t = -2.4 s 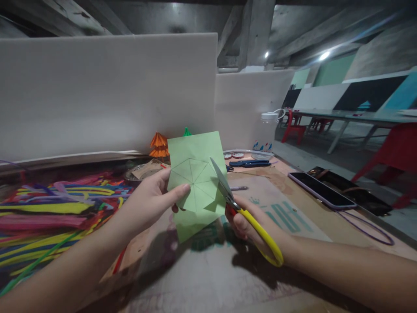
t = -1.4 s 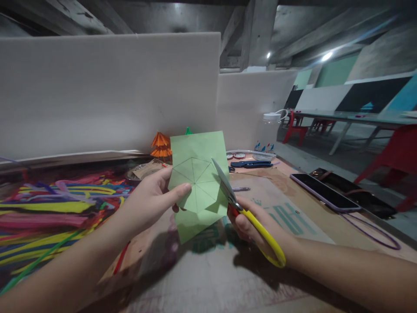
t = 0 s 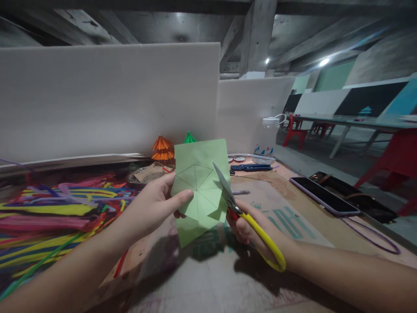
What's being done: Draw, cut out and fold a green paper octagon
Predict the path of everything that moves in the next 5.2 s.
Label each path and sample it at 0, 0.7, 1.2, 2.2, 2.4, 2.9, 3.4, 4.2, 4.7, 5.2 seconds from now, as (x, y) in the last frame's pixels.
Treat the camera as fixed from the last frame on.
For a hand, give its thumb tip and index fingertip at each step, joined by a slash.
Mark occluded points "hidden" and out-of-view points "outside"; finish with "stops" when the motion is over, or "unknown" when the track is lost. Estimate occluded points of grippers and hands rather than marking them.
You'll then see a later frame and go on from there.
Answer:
light green paper with drawn octagon: (201, 184) (201, 184) (201, 185) (201, 186) (201, 186) (201, 185) (200, 174) (212, 171) (202, 174) (198, 180)
scissors with yellow and red handles: (242, 215) (241, 215) (241, 213) (240, 214) (239, 214) (239, 213) (240, 212) (239, 205) (233, 199) (231, 209)
left hand: (197, 191)/(193, 191) (198, 190)/(194, 192) (197, 191)/(193, 192) (198, 191)/(193, 189) (197, 191)/(193, 189) (196, 187)/(193, 189) (194, 185)/(187, 190) (204, 166)/(198, 172) (193, 175)/(194, 173) (188, 176)/(187, 175)
right hand: (236, 222)/(218, 210) (234, 221)/(219, 207) (233, 220)/(219, 209) (233, 220)/(224, 217) (232, 220)/(224, 217) (230, 219)/(220, 213) (232, 217)/(220, 207) (238, 206)/(218, 206) (230, 201)/(214, 203) (223, 205)/(215, 223)

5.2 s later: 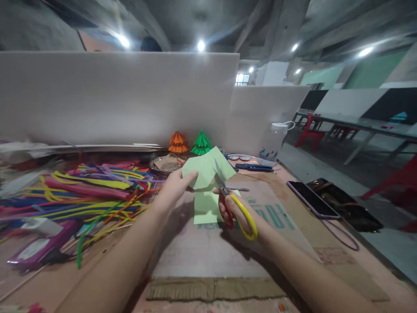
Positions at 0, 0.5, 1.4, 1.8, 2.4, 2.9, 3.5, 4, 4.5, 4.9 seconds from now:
left hand: (200, 169)/(199, 167) (200, 178)/(196, 178) (203, 180)/(199, 178) (203, 180)/(200, 178) (202, 180)/(201, 176) (202, 180)/(200, 177) (203, 181)/(201, 179) (203, 180)/(201, 175) stops
right hand: (224, 193)/(217, 205) (223, 200)/(217, 208) (223, 204)/(215, 205) stops

